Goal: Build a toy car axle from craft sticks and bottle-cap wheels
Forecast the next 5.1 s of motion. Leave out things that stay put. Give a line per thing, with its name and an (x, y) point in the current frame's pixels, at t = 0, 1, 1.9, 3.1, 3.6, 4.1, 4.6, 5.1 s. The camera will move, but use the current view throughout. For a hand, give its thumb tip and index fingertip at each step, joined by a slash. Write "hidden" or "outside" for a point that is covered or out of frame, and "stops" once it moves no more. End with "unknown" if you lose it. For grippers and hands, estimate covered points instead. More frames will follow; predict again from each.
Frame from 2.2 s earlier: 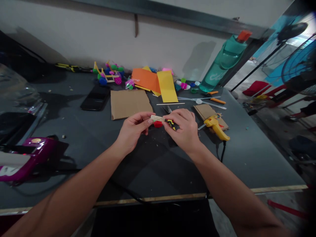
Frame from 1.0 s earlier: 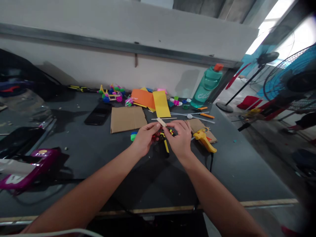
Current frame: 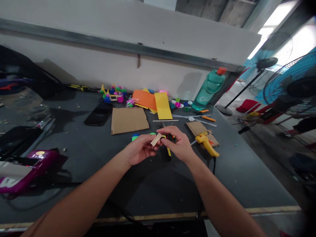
small wooden craft stick piece: (156, 140) (161, 128) (156, 132) (157, 133) (157, 133) (148, 125) (142, 121) (141, 121)
yellow hot glue gun: (206, 144) (206, 144) (206, 144) (206, 144) (206, 144) (206, 144) (203, 139) (205, 115)
left hand: (157, 137)/(160, 141) (150, 126)/(150, 134) (154, 134)/(156, 132) (154, 134)/(156, 130) (153, 134)/(156, 132) (146, 127)/(147, 125) (139, 123)/(140, 122) (138, 123)/(139, 123)
right hand: (162, 139)/(158, 132) (166, 131)/(166, 128) (161, 134)/(160, 131) (161, 134)/(160, 131) (161, 134)/(160, 131) (178, 126)/(179, 120) (203, 143)/(208, 141) (197, 125)/(197, 121)

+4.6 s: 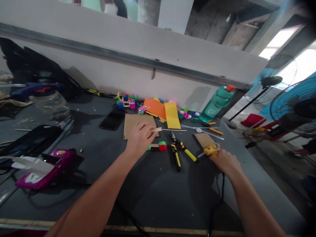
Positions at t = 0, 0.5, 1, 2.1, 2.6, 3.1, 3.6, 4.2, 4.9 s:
small wooden craft stick piece: (157, 130) (155, 130) (150, 128) stops
yellow hot glue gun: (212, 151) (219, 129) (170, 134) (169, 136) (170, 136) (169, 136) (170, 136) stops
right hand: (211, 156)/(216, 154) (210, 138)/(209, 134) (166, 138)/(166, 143) (164, 139)/(165, 141) (165, 139)/(166, 143) (164, 139)/(165, 142) (165, 139)/(165, 142) stops

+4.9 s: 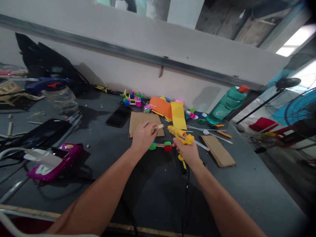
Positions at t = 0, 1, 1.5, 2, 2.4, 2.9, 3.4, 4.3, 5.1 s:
small wooden craft stick piece: (159, 126) (157, 124) (155, 124) (152, 118) (156, 123) (160, 123) (165, 127) (160, 125) (153, 126)
yellow hot glue gun: (181, 136) (181, 137) (226, 127) (239, 152) (218, 155) (219, 158) stops
left hand: (157, 128)/(157, 127) (155, 127)/(155, 126) (153, 127)/(153, 125) (150, 122)/(149, 119) (154, 126)/(153, 123) (158, 126)/(158, 123) (162, 132)/(162, 125) (156, 127)/(156, 125) (150, 127)/(149, 125)
right hand: (173, 138)/(174, 142) (173, 139)/(173, 145) (231, 128)/(225, 134) (225, 154)/(235, 158) (213, 155)/(218, 148) (162, 128)/(163, 122) (168, 128)/(168, 125) (182, 126)/(182, 129) (180, 137)/(179, 129)

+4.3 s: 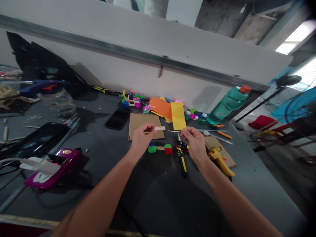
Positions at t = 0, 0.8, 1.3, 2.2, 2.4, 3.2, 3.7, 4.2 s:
small wooden craft stick piece: (159, 128) (153, 128) (162, 132) (162, 138) (164, 138) (168, 149) (168, 147) (171, 138)
left hand: (156, 130)/(156, 128) (150, 130)/(149, 128) (158, 134)/(158, 132) (158, 136)/(161, 132) (159, 135)/(163, 132) (165, 142)/(167, 142) (163, 141)/(168, 136) (153, 155)/(156, 143)
right hand: (182, 129)/(182, 132) (180, 140)/(179, 131) (173, 125)/(169, 125) (161, 133)/(157, 134) (163, 135)/(158, 134) (167, 145)/(162, 143) (168, 143)/(162, 141) (172, 138)/(172, 134)

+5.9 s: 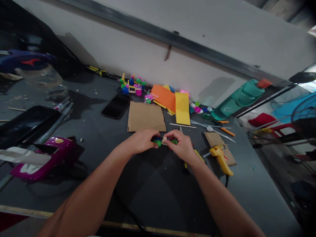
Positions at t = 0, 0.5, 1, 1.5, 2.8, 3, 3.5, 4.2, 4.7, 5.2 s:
small wooden craft stick piece: (164, 140) (165, 140) (165, 140) (165, 140) (168, 137) (168, 137) (167, 138) (164, 133) (164, 134) (161, 124)
yellow hot glue gun: (220, 157) (220, 157) (220, 157) (220, 157) (220, 157) (220, 157) (220, 157) (218, 152) (234, 152) (190, 151)
left hand: (158, 146)/(160, 139) (158, 147)/(159, 139) (157, 147)/(159, 140) (158, 146)/(159, 140) (159, 147)/(161, 137) (163, 137)/(165, 132) (167, 138)/(167, 136) (163, 131)/(164, 130) (163, 131)/(163, 130) (156, 120)/(158, 121)
right hand: (165, 140)/(165, 138) (166, 140)/(167, 138) (166, 140)/(166, 138) (165, 140)/(165, 140) (171, 138)/(170, 135) (171, 139)/(173, 132) (169, 140)/(172, 134) (214, 156)/(222, 155) (227, 154)/(217, 152) (193, 149)/(182, 154)

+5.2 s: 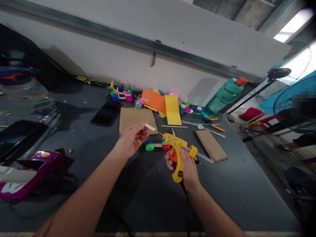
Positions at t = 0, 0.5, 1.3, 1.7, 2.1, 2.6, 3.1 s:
right hand: (180, 148)/(172, 154) (178, 149)/(170, 157) (176, 149)/(169, 161) (177, 149)/(170, 161) (176, 149)/(170, 160) (176, 150)/(169, 162) (176, 149)/(170, 163)

